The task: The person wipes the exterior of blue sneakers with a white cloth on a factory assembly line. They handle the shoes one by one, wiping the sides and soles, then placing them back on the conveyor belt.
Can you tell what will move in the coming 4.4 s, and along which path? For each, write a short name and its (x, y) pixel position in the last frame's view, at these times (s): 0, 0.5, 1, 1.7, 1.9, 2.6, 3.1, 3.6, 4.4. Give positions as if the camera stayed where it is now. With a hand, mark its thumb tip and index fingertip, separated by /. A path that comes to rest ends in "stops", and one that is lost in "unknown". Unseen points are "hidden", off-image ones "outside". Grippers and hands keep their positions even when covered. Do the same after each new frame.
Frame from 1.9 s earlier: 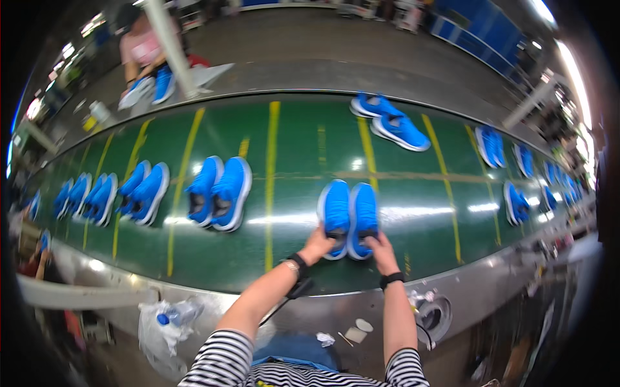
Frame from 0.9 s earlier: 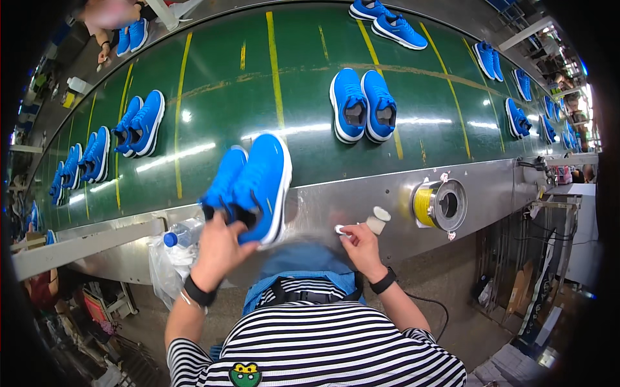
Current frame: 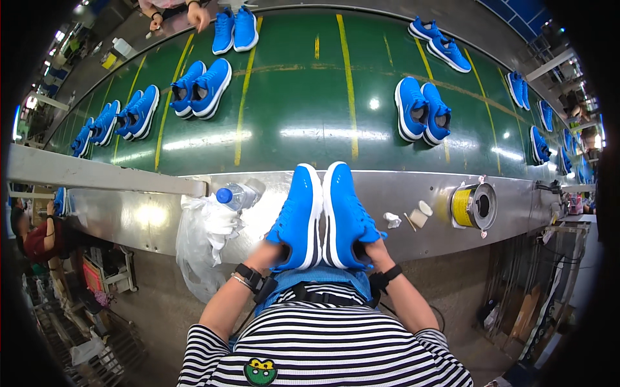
blue sneaker, left foot: (298, 218) (302, 218) (304, 224) (270, 231) (256, 225) (263, 218) (263, 218) (288, 230) (285, 243)
small white cloth: (391, 221) (391, 221) (381, 217) (292, 202) (295, 203) (290, 198) (310, 220) (414, 190) (473, 196)
left hand: (288, 232)/(293, 226) (290, 238)/(292, 224) (311, 237)/(283, 201) (283, 241)/(273, 211) (287, 243)/(274, 212) (288, 244)/(274, 211) (287, 247)/(274, 214) (277, 242)/(271, 213) (272, 245)/(263, 219)
right hand: (356, 235)/(353, 221) (351, 236)/(360, 214) (388, 217)/(387, 213) (296, 202)/(296, 198) (298, 202)/(299, 200) (289, 190)/(293, 189) (305, 211)/(310, 211) (418, 185)/(419, 179) (477, 201)/(478, 196)

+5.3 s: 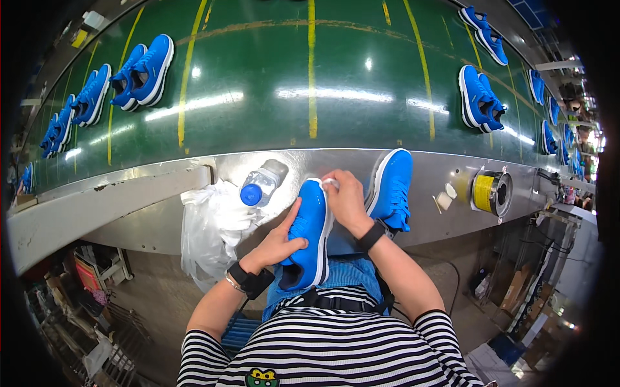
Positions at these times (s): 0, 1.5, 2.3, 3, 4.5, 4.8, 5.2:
blue sneaker, left foot: (308, 235) (304, 239) (300, 238) (298, 238) (297, 235) (310, 222) (321, 213)
small white cloth: (328, 183) (312, 184) (314, 194) (309, 194) (311, 255) (369, 261) (427, 227)
left hand: (304, 243)/(299, 200) (313, 238)/(294, 198) (307, 237)/(291, 198) (305, 239)/(287, 201) (304, 233)/(294, 200) (314, 232)/(294, 180) (327, 223)/(300, 172)
right hand: (329, 186)/(327, 182) (319, 185)/(314, 182) (324, 199)/(318, 196) (320, 197)/(313, 195) (319, 259)/(313, 257) (369, 265)/(367, 262) (427, 229)/(428, 226)

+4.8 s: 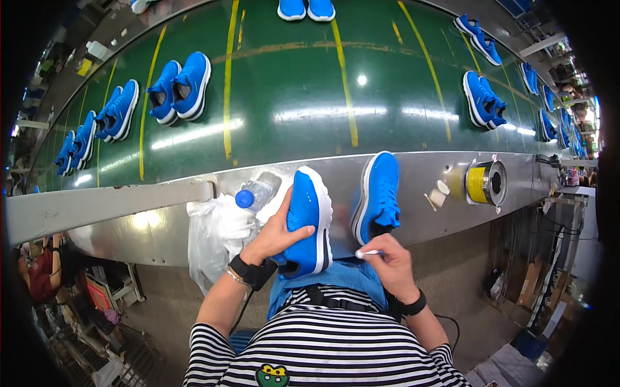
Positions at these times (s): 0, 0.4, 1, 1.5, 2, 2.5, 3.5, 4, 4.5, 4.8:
blue sneaker, left foot: (308, 222) (317, 213) (313, 214) (315, 206) (324, 206) (322, 211) (321, 206) (315, 212) (302, 215) (290, 216)
blue sneaker, right foot: (378, 198) (378, 198) (378, 198) (378, 198) (367, 202) (375, 215) (360, 195) (358, 198) (364, 200) (365, 199)
small white cloth: (365, 253) (421, 220) (434, 200) (447, 191) stops
left hand: (312, 230)/(292, 186) (324, 223)/(296, 178) (319, 217)/(289, 179) (321, 216)/(282, 191) (319, 232)/(303, 199) (314, 235)/(298, 199) (318, 245)/(293, 211) (298, 222)/(290, 209) (276, 227)/(274, 219) (266, 229)/(273, 224)
right hand: (365, 257)/(362, 253) (421, 222)/(421, 218) (436, 201)/(436, 197) (449, 201)/(458, 192) (367, 232)/(377, 204) (385, 229)/(386, 204) (368, 234)/(388, 196) (386, 220)/(396, 199) (381, 229)/(386, 212) (440, 197)/(444, 190)

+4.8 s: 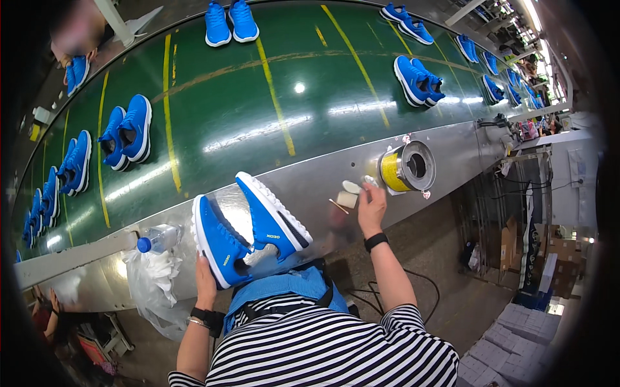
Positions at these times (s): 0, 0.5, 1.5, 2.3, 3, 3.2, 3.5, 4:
blue sneaker, left foot: (218, 242) (218, 244) (226, 263) (223, 264) (228, 262) (228, 264) (226, 264) (226, 259)
small white cloth: (369, 183) (331, 201) (221, 243) (225, 263) (222, 242) (218, 232) (222, 264) (224, 251)
left hand: (198, 258)/(206, 252) (199, 259)/(203, 253) (206, 270)/(216, 262) (206, 269)/(213, 257) (209, 269)/(219, 263) (208, 271)/(220, 265) (208, 271)/(219, 265) (205, 267)/(216, 262)
right hand: (358, 193)/(362, 185) (326, 205)/(323, 196) (218, 248)/(217, 246) (221, 263)/(223, 263) (219, 244)/(221, 244) (215, 234)/(218, 234) (221, 267)/(222, 265) (219, 247)/(219, 246)

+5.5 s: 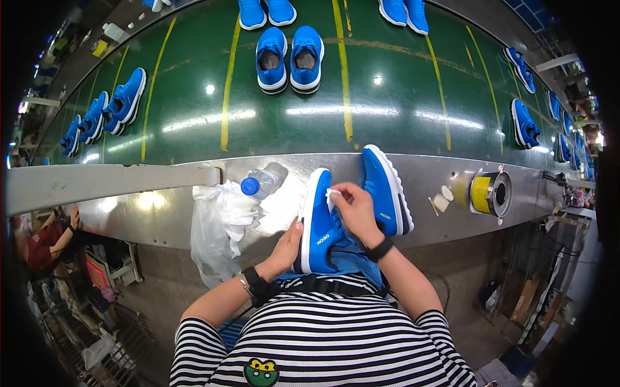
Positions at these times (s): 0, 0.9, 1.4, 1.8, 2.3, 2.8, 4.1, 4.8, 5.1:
blue sneaker, left foot: (319, 222) (329, 196) (334, 190) (332, 240) (334, 303) (342, 297) (330, 239) (322, 199) (319, 199)
small white cloth: (331, 196) (333, 238) (340, 243) (373, 253) (306, 293) (335, 293) (449, 190) stops
left hand: (297, 223)/(307, 223) (310, 196)/(315, 189) (313, 190)/(326, 187) (319, 216)/(330, 229) (344, 268)/(345, 269) (352, 274)/(358, 268) (301, 223)/(321, 229) (304, 204)/(316, 203) (300, 208)/(300, 199)
right hand: (333, 194)/(332, 192) (343, 231)/(339, 224) (343, 243)/(343, 242) (377, 256)/(374, 252) (320, 293)/(309, 296) (352, 289)/(336, 296) (454, 194)/(454, 189) (402, 210)/(400, 199) (389, 231)/(397, 199)

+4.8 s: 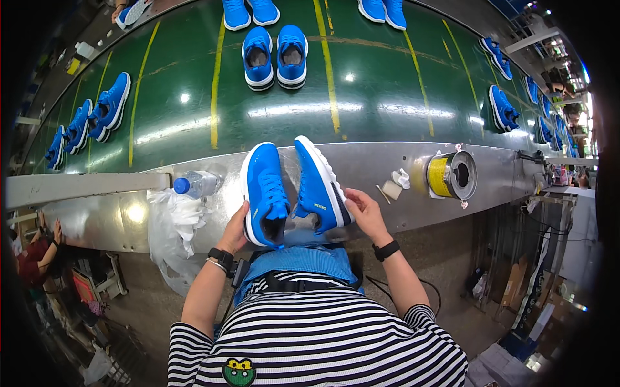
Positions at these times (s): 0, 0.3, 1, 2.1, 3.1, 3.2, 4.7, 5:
blue sneaker, left foot: (264, 195) (262, 196) (261, 192) (261, 192) (261, 192) (261, 192) (285, 143) (276, 149)
blue sneaker, right foot: (320, 186) (320, 185) (337, 179) (334, 180) (338, 178) (341, 177) (341, 139) (334, 145)
small white cloth: (401, 178) (401, 178) (403, 180) (366, 205) (383, 217) (387, 213) hidden hidden
left hand: (245, 202)/(260, 200) (242, 205)/(245, 198) (332, 190)/(301, 168) (332, 193)/(305, 173) (339, 180)/(313, 169) (342, 179)/(316, 169) (271, 121)/(286, 137) (257, 142)/(274, 148)
right hand: (346, 202)/(345, 191) (333, 224)/(342, 191) (397, 189)/(400, 178) (355, 214)/(353, 211) (371, 226)/(371, 222) (376, 221)/(376, 217) (360, 127)/(341, 133) (356, 139)/(338, 140)

